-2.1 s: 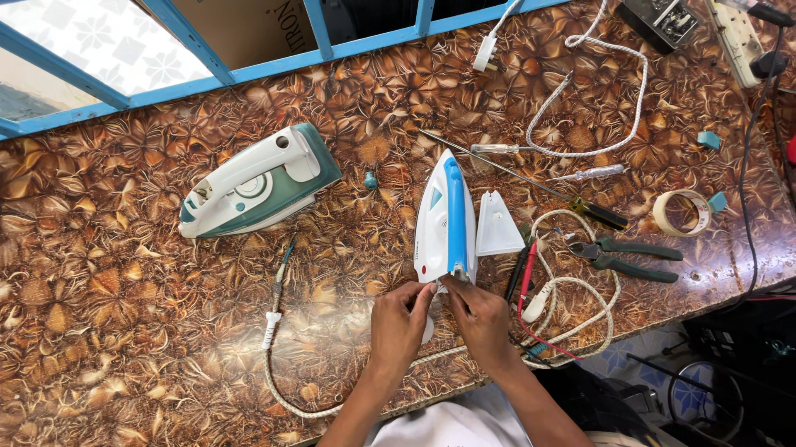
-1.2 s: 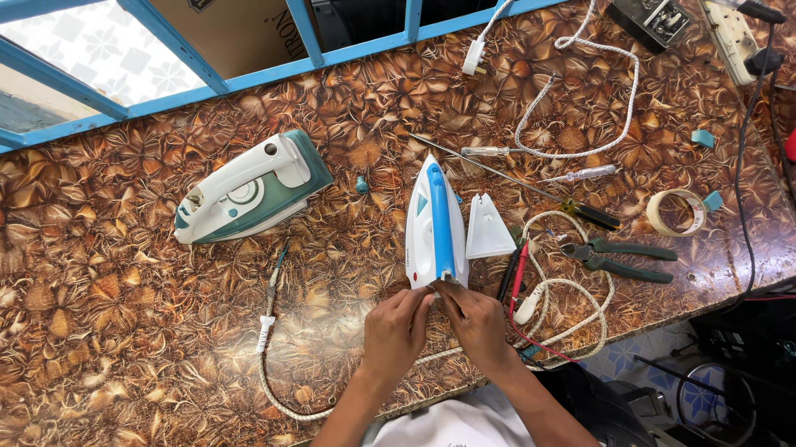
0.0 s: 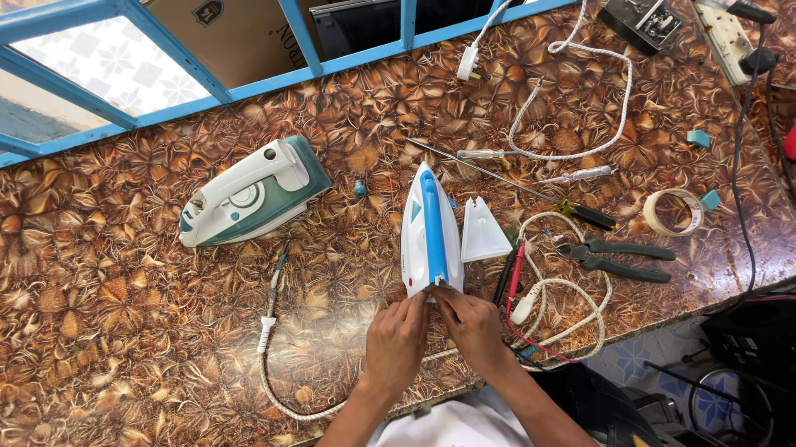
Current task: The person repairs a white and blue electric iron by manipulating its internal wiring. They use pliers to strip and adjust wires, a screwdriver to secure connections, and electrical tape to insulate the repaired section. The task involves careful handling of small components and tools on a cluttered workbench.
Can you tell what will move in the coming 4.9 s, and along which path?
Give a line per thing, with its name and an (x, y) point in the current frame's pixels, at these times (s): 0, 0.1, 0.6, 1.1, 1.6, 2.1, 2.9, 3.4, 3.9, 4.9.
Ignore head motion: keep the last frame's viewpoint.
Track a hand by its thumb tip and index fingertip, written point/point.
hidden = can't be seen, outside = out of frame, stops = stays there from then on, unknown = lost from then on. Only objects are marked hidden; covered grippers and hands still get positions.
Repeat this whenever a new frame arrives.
white solder wire spool: (407, 325) (407, 325) (407, 325) (407, 325) (407, 325) (407, 325) (407, 325) (418, 326) (400, 325) (350, 337)
soldering iron with dark handle: (733, 6) (733, 6) (733, 6) (733, 6) (733, 6) (733, 6) (733, 6) outside (687, 60) (490, 261)
left hand: (425, 310)/(423, 295) (423, 314)/(422, 297) (425, 298)/(427, 310) (427, 315)/(428, 300) (426, 300)/(428, 325) (433, 313)/(428, 321) (414, 353)/(387, 318) (412, 345)/(399, 325) (411, 335)/(389, 316) (401, 332)/(394, 316)
right hand: (436, 301)/(431, 288) (437, 300)/(431, 287) (438, 304)/(431, 287) (438, 303)/(432, 289) (437, 306)/(432, 290) (438, 305)/(434, 291) (694, 83)/(676, 83) outside unknown

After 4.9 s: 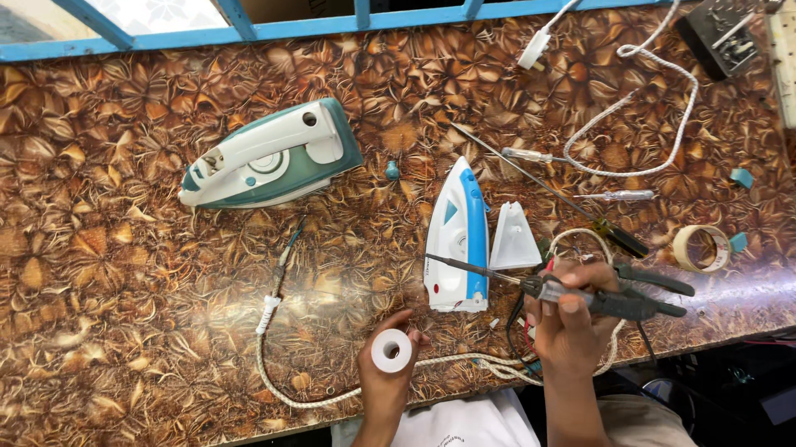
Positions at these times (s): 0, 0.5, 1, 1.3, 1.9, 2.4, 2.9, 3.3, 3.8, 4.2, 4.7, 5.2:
white solder wire spool: (392, 350) (404, 347) (405, 347) (405, 346) (407, 346) (408, 347) (401, 344) (406, 352) (430, 372) (440, 386) (443, 386) (456, 386)
soldering iron with dark handle: (572, 297) (586, 373) (561, 372) (540, 388) (535, 392) (535, 393) (561, 383) (559, 415) (604, 420) (596, 426) (580, 433) (588, 439)
left hand: (422, 334)/(413, 314) (435, 334)/(429, 331) (435, 328)/(430, 334) (434, 328)/(428, 334) (434, 328)/(428, 333) (435, 329)/(429, 333) (434, 332)/(423, 333) (439, 339)/(429, 343) (459, 353)/(452, 355) (466, 364)/(459, 365) (472, 372)/(460, 373) (487, 372)/(477, 373)
right hand: (569, 301)/(570, 287) (575, 363)/(589, 362) (554, 362)/(563, 364) (533, 380)/(547, 378) (524, 384)/(539, 382) (525, 384)/(538, 382) (546, 376)/(552, 370) (538, 401)/(550, 391) (568, 396)/(580, 389) (556, 390)/(567, 379) (542, 394)/(553, 384) (553, 400)/(567, 389)

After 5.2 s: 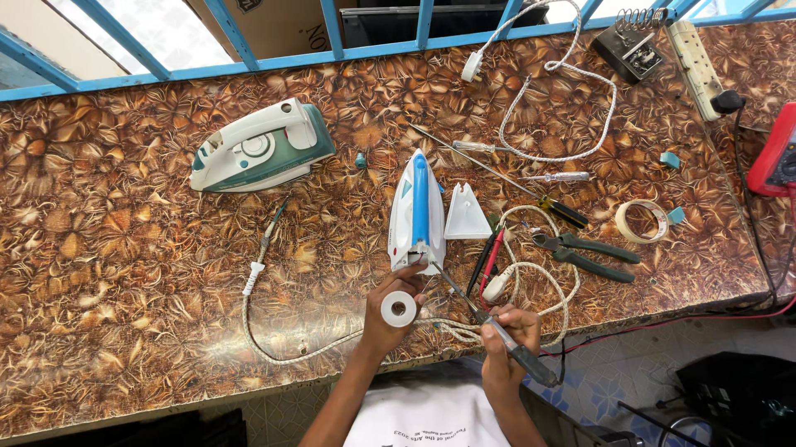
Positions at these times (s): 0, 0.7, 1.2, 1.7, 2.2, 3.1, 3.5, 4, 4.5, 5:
white solder wire spool: (398, 309) (381, 306) stops
soldering iron with dark handle: (506, 339) (486, 329) (483, 331) (480, 328) (482, 328) (502, 306) (512, 328) (499, 309) stops
left hand: (424, 295)/(418, 301) (407, 290)/(404, 296) stops
right hand: (490, 329)/(505, 322) (467, 318)/(478, 311) (464, 322)/(475, 314) (462, 321)/(472, 312) (464, 321)/(472, 311) (490, 296)/(485, 292) (497, 327)/(501, 316) (487, 302)/(487, 305) (487, 297)/(478, 307) (486, 297)/(479, 304)

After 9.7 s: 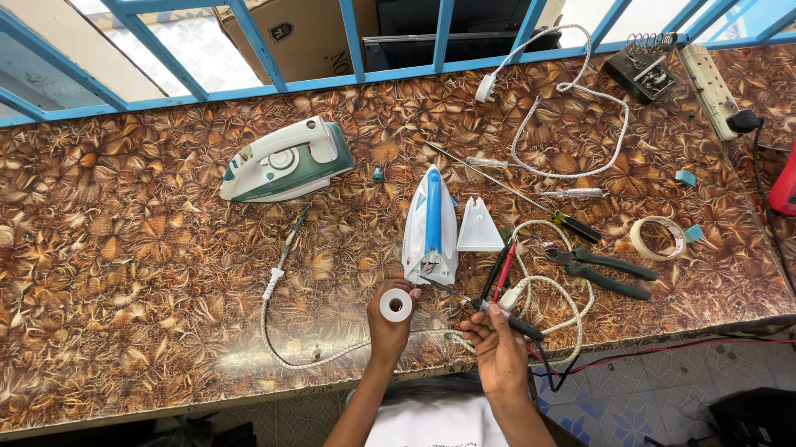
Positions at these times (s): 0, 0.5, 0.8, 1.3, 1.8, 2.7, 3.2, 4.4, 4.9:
soldering iron with dark handle: (504, 317) (503, 317) (512, 320) (508, 319) (507, 319) (500, 344) (492, 344) stops
right hand: (494, 309)/(487, 313) (495, 309)/(486, 314) (502, 311)/(494, 319) (498, 310)/(490, 316) (497, 311)/(488, 316) (483, 341)/(484, 328) (474, 341)/(474, 331) (478, 338)/(479, 326) (476, 337)/(477, 324)

